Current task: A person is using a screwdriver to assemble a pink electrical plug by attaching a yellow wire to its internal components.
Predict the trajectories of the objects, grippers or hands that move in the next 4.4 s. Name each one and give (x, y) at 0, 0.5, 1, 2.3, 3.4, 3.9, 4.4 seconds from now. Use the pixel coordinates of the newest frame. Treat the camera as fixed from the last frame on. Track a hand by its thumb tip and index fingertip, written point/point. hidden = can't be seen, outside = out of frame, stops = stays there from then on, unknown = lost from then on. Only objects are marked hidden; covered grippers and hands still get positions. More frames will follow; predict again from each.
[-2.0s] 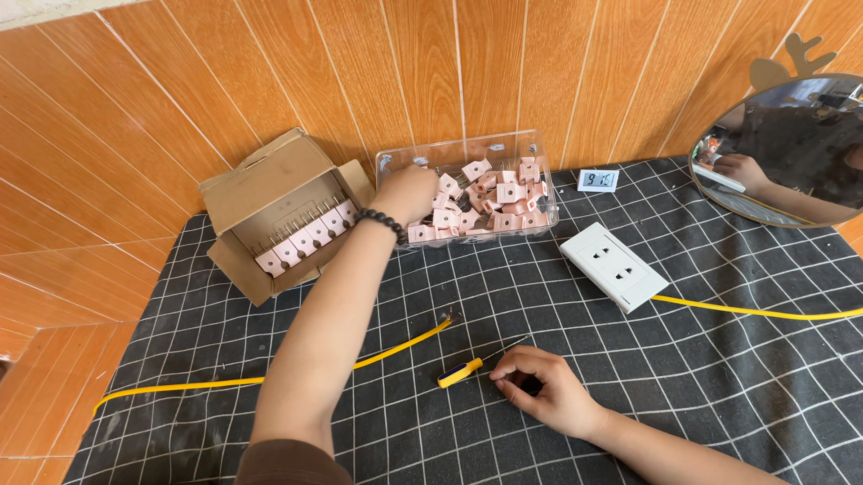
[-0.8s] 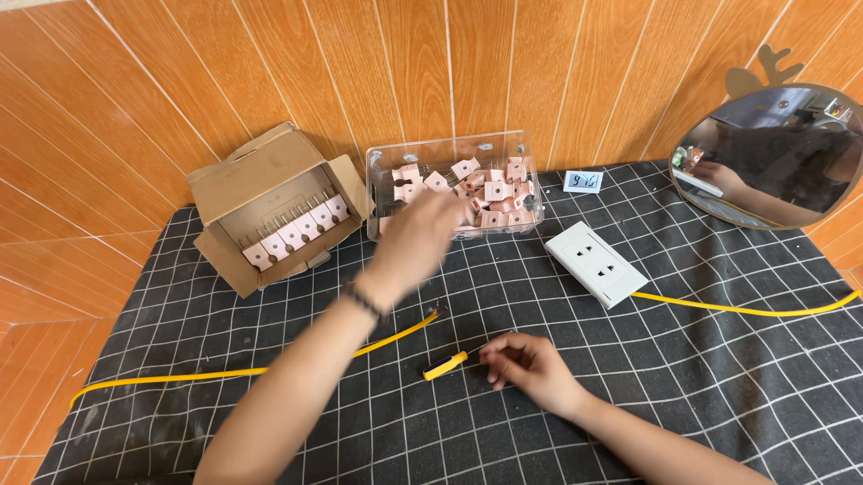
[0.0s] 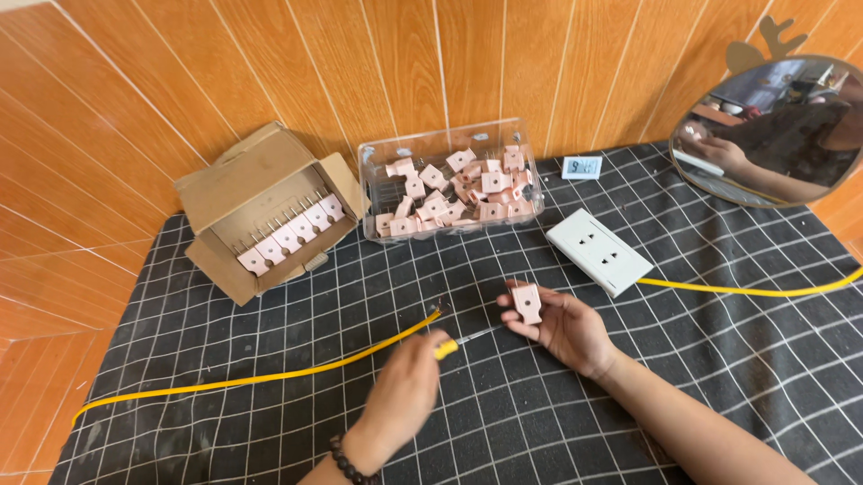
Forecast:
yellow-handled screwdriver: (449, 346) (474, 329) (475, 338) (450, 331) (446, 340) (448, 334) (456, 338)
left hand: (436, 365)/(443, 333) (474, 342)/(475, 321) (470, 349)/(475, 334) (437, 338)/(450, 331) (434, 331)/(450, 340) (451, 345)/(454, 322) (456, 345)/(462, 330)
right hand: (543, 295)/(507, 285) (543, 305)/(509, 289) (542, 308)/(508, 290) (531, 326)/(521, 290) (523, 332)/(517, 292) (529, 330)/(523, 289) (535, 321)/(529, 282)

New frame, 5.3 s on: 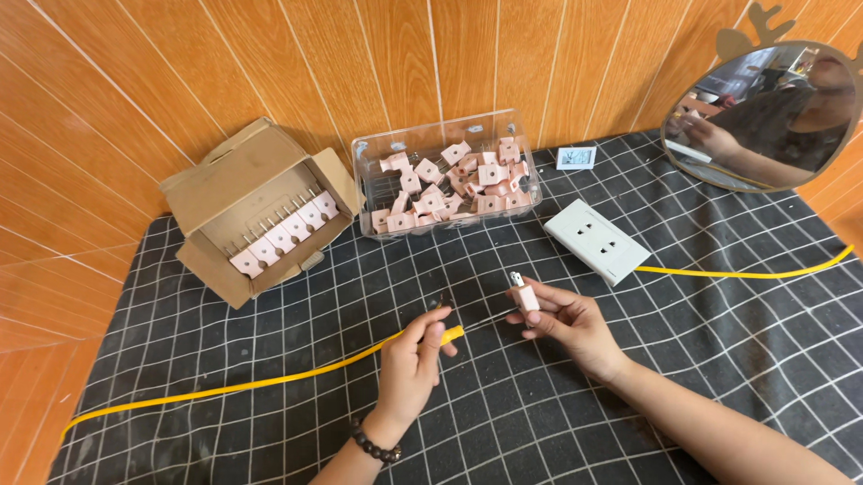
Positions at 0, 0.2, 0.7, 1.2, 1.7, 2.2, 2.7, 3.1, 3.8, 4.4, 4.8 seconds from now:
yellow-handled screwdriver: (454, 333) (453, 330) (457, 330) (457, 333) (452, 334) (451, 329) (463, 337) (475, 346) (477, 348) (481, 352) (472, 343)
left hand: (438, 329)/(450, 309) (452, 339)/(455, 313) (452, 339)/(459, 323) (448, 338)/(454, 328) (439, 335)/(448, 334) (455, 342)/(452, 321) (464, 348)/(465, 330) (477, 356)/(480, 337) (474, 350)/(485, 368) (475, 354)/(495, 363) (464, 345)/(484, 352)

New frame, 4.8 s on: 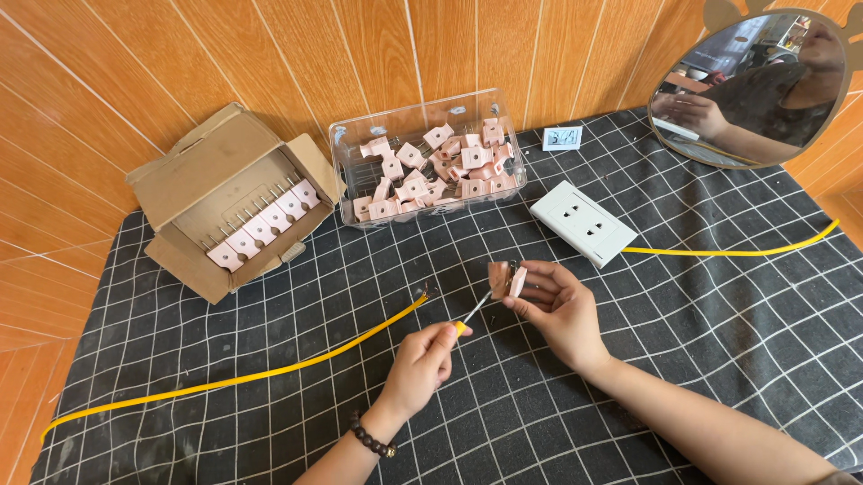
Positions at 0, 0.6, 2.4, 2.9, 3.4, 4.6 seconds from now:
yellow-handled screwdriver: (460, 327) (450, 318) stops
pink plug body: (519, 282) (526, 266) (549, 253) stops
metal plug prong: hidden (493, 296) (493, 296) (493, 296) (493, 296) (512, 287)
left hand: (452, 329)/(472, 336) (445, 326)/(463, 325) (442, 321)/(457, 323) (443, 321)/(457, 322) (444, 323)/(458, 324) (446, 331)/(455, 318)
right hand: (508, 304)/(521, 265) (534, 270)/(524, 259) unknown

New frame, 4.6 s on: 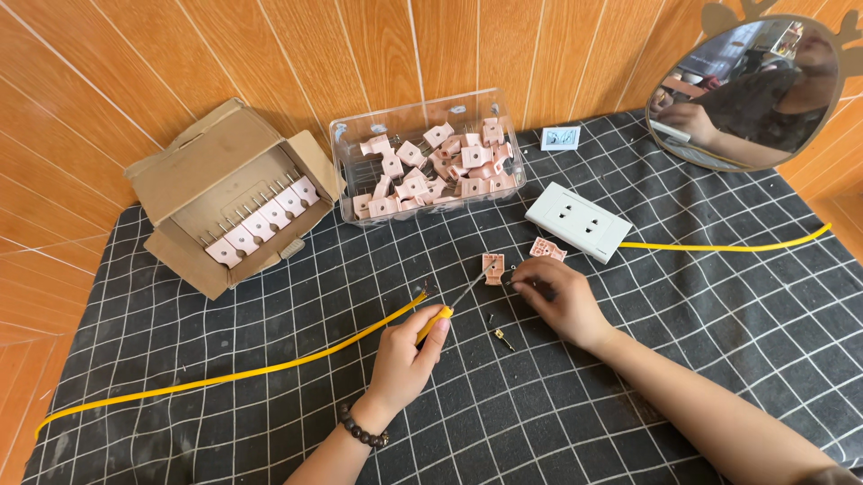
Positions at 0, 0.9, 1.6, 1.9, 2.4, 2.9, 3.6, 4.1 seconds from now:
yellow-handled screwdriver: (444, 314) (451, 324) stops
metal plug prong: (511, 283) (544, 289) (534, 296) (529, 301) stops
right hand: (516, 288)/(513, 281) (542, 282)/(539, 284) (536, 291)/(532, 300) (530, 297)/(525, 303) stops

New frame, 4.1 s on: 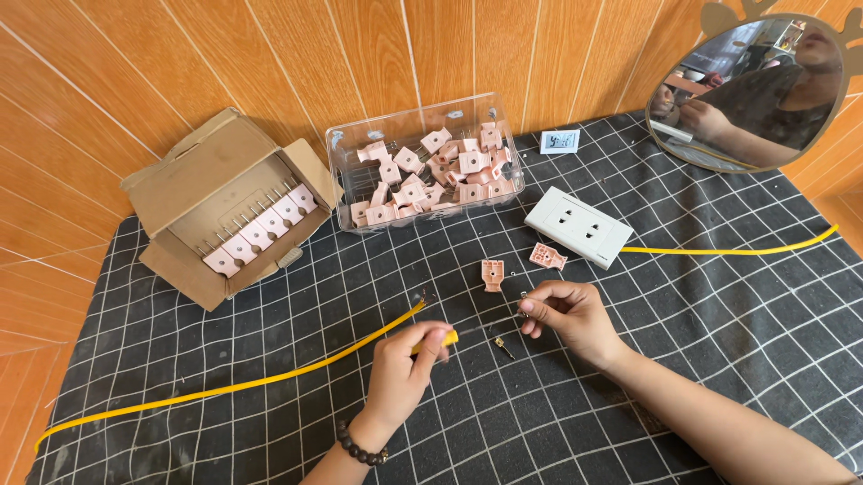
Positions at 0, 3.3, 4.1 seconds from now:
yellow-handled screwdriver: (450, 338) (423, 327) (406, 308)
left hand: (443, 335)/(454, 331) (406, 316)/(427, 323) (393, 313)/(411, 309)
right hand: (524, 305)/(523, 311) outside/(538, 476) (505, 344)/(507, 339)

